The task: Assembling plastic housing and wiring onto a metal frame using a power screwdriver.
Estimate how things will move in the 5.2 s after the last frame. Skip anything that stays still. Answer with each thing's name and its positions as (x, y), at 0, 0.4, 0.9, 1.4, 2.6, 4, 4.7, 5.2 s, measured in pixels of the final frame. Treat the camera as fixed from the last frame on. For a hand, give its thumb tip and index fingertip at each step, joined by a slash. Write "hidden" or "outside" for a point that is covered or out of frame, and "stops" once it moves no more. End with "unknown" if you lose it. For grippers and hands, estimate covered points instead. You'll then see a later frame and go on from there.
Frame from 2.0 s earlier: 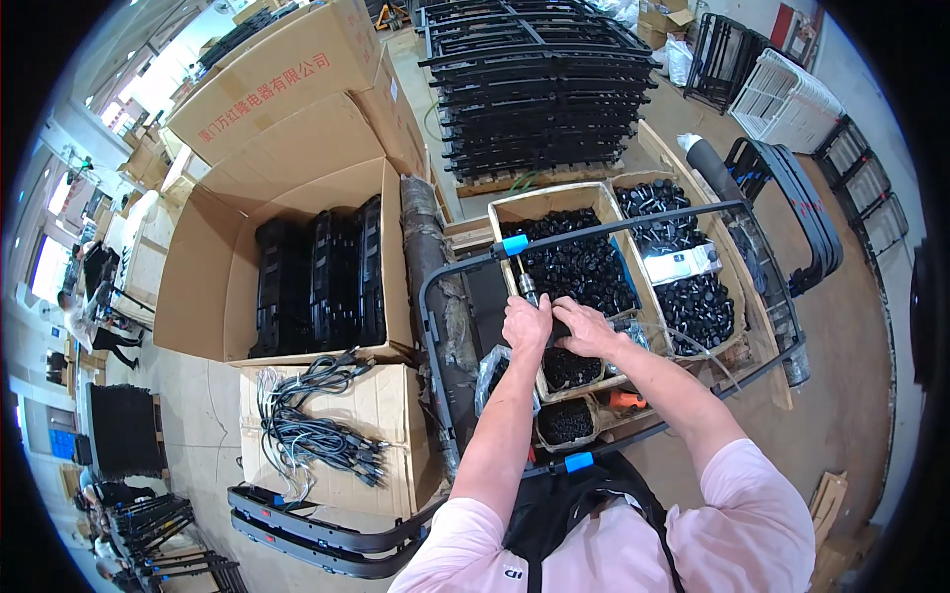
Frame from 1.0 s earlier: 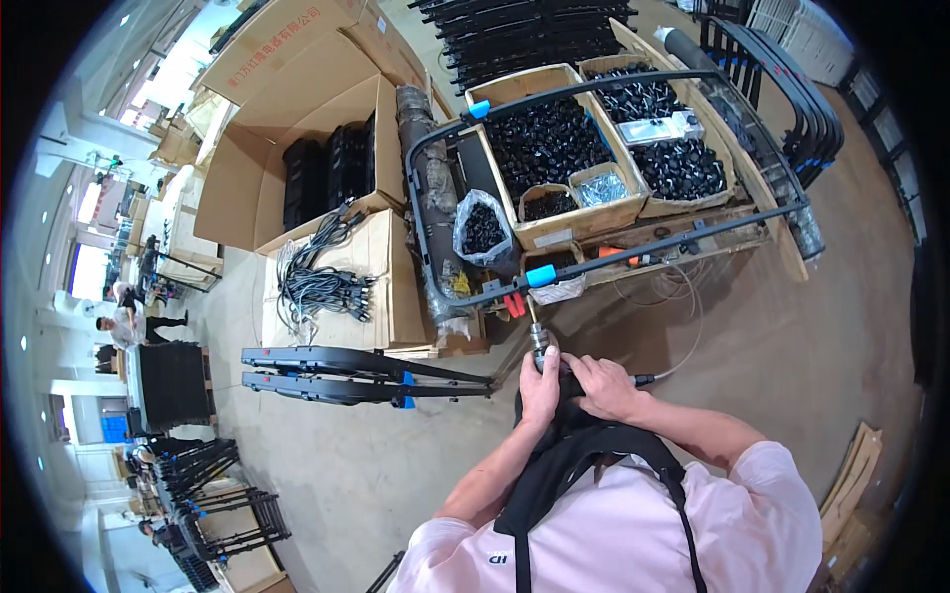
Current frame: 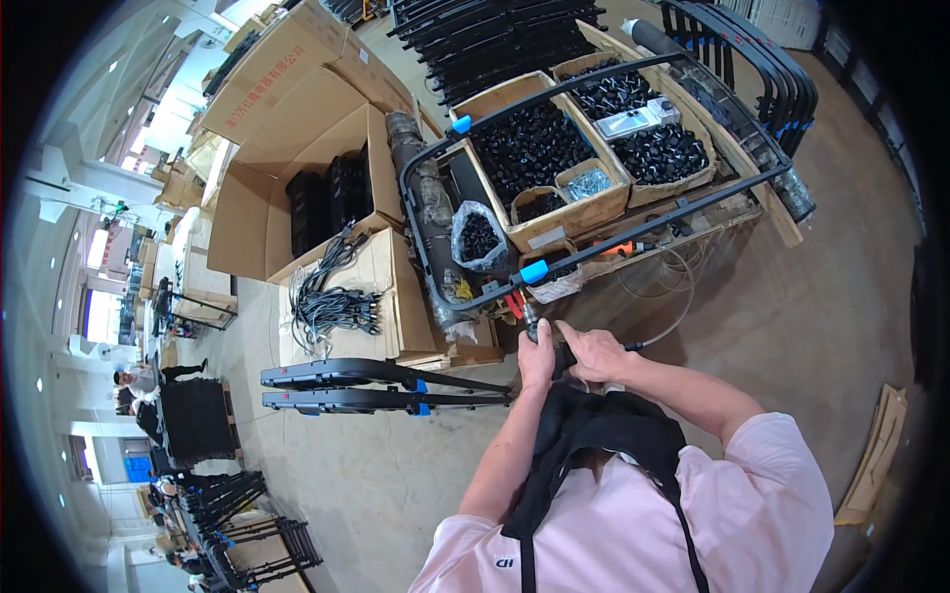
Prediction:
pneumatic power drill: (549, 344) (550, 340) (552, 345) (569, 345) (570, 332) (587, 360) (704, 236) (703, 228)
left hand: (544, 320)/(541, 334) (542, 317)/(532, 327) (545, 324)/(544, 341) (563, 323)/(562, 340) (564, 311)/(551, 325) (586, 337)/(583, 351) (664, 217)/(662, 214) (673, 174)/(664, 163)
right hand: (574, 372)/(566, 321) (570, 367)/(564, 342) (574, 376)/(565, 348) (590, 374)/(587, 343) (594, 362)/(586, 309) (610, 380)/(599, 354) (712, 254)/(723, 234) (715, 238)/(720, 219)

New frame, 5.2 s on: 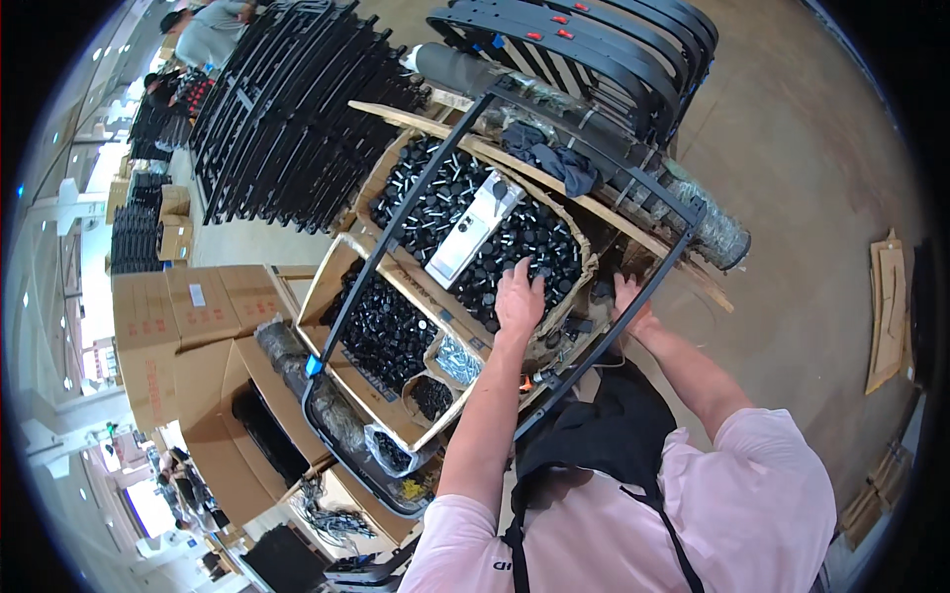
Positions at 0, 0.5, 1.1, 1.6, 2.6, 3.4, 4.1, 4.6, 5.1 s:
black threaded foot knob: hidden (530, 276) (487, 201) (464, 97) (477, 93) stops
black threaded foot knob: hidden hidden (535, 262) (632, 289) (703, 256) (701, 240) stops
left hand: (541, 279)/(526, 264) (548, 286)/(539, 274) (498, 205)/(492, 199) (475, 95)/(470, 90) (475, 94)/(481, 85) (481, 86)/(476, 85) (480, 93)/(478, 85) (481, 95)/(481, 84) (488, 91)/(486, 83)
right hand: (621, 305)/(621, 273) (583, 311)/(586, 309) (548, 276)/(540, 267) (636, 299)/(627, 284) (703, 270)/(703, 243) (697, 251)/(701, 233) (696, 239)/(712, 240) (692, 235)/(717, 247) (691, 258)/(719, 248)

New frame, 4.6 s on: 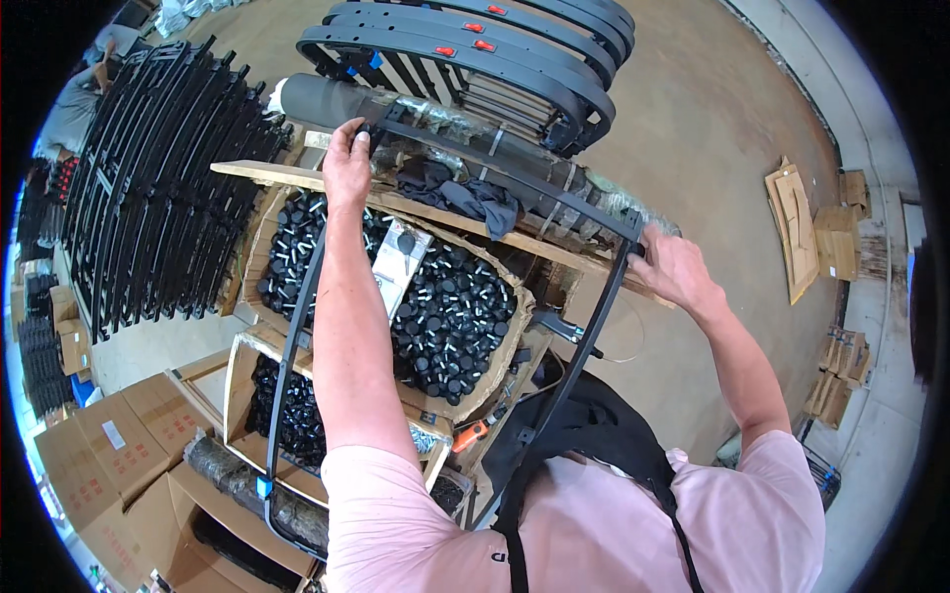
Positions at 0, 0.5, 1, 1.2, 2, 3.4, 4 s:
left hand: (366, 134)/(364, 119) (374, 127)/(369, 117) (369, 127)/(369, 116) (368, 127)/(367, 113) (388, 121)/(335, 109) (410, 119)/(386, 126) (403, 243)/(393, 244)
right hand: (631, 252)/(654, 255) (631, 273)/(657, 257) (653, 260)/(655, 254) (654, 264)/(656, 257) (626, 245)/(646, 247) (635, 252)/(651, 243) (629, 238)/(648, 236)

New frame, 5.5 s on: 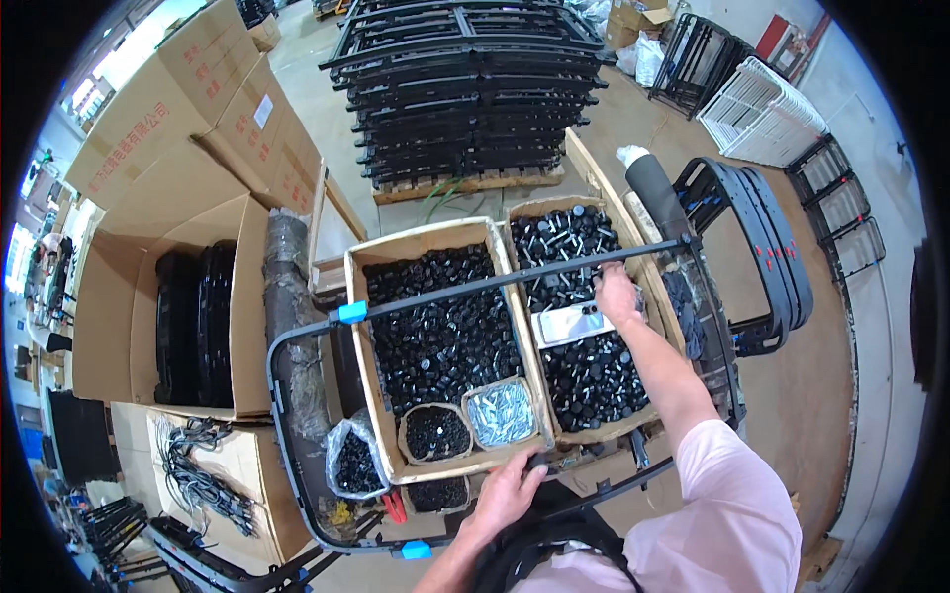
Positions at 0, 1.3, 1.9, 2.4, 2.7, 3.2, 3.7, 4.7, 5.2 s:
black threaded foot knob: (534, 463) (518, 501) (571, 508) (590, 503) (587, 505) (580, 496) (585, 496) (595, 495) (587, 495)
black threaded foot knob: (603, 273) (509, 250) (503, 239) (513, 238) (512, 247) (510, 251) (509, 252) (519, 251) (521, 247)
left hand: (542, 469)/(537, 449) (526, 508)/(516, 488) (572, 517)/(574, 497) (588, 516)/(593, 498) (589, 514)/(595, 492) (583, 506)/(591, 489) (591, 497)/(590, 489) (602, 505)/(601, 492) (590, 507)/(589, 486)
right hand: (597, 283)/(601, 272) (507, 252)/(521, 248) (502, 241)/(510, 232) (515, 254)/(513, 248) (511, 254)/(523, 244) (507, 260)/(523, 245) (530, 274)/(526, 251) (527, 251)/(529, 247) (533, 254)/(535, 251)

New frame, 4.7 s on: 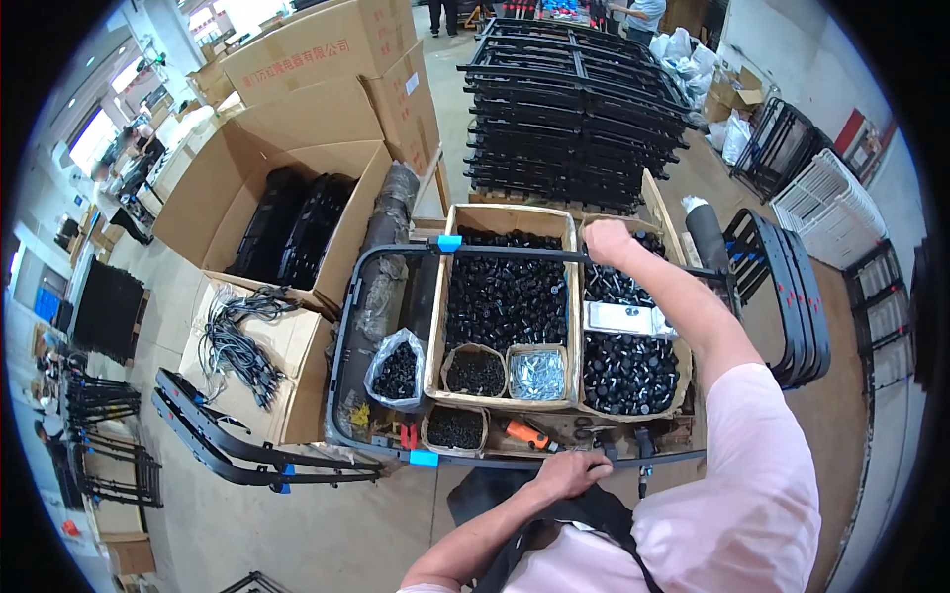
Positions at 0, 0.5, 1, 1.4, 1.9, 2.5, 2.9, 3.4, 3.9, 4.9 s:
black power cord: hidden hidden hidden hidden hidden hidden (241, 314) (241, 328) (214, 318) (259, 335)
left hand: (604, 475)/(605, 467) (592, 477)/(596, 457) (604, 473)/(607, 461) (591, 468)/(599, 452) (571, 458)/(579, 422) (265, 303)/(260, 292) (261, 305)/(255, 310) (261, 321)/(256, 322) (226, 308)/(228, 317) (260, 342)/(274, 343)
right hand: (593, 244)/(595, 243) (597, 249)/(599, 248) (599, 249)/(603, 251) (589, 249)/(589, 243) (582, 310)/(581, 295) (592, 460)/(615, 451) (614, 481)/(624, 459) stops

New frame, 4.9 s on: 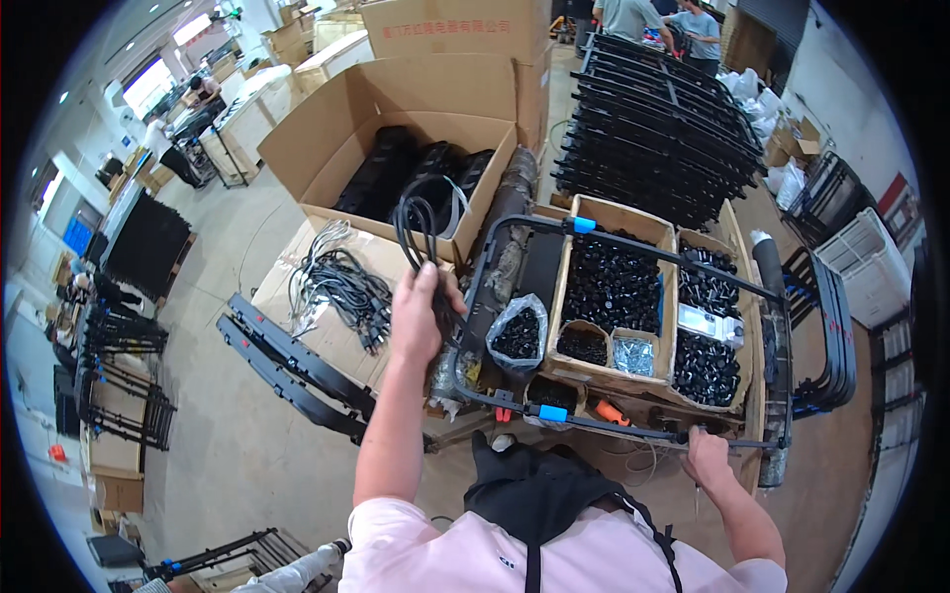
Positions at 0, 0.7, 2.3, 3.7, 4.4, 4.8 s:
black power cord: (426, 259) (571, 338) (619, 396) (527, 454) (489, 449) (486, 443)
left hand: (428, 267)/(439, 272) (569, 361)/(580, 364) (592, 441)/(588, 445) (504, 410)/(509, 410) (490, 418)/(496, 419) (487, 412)/(491, 413)
right hand: (690, 457)/(693, 440) (666, 421)/(675, 418) (663, 228)/(652, 250) (533, 469)/(515, 476) (490, 461)/(479, 468) (486, 452)/(476, 461)

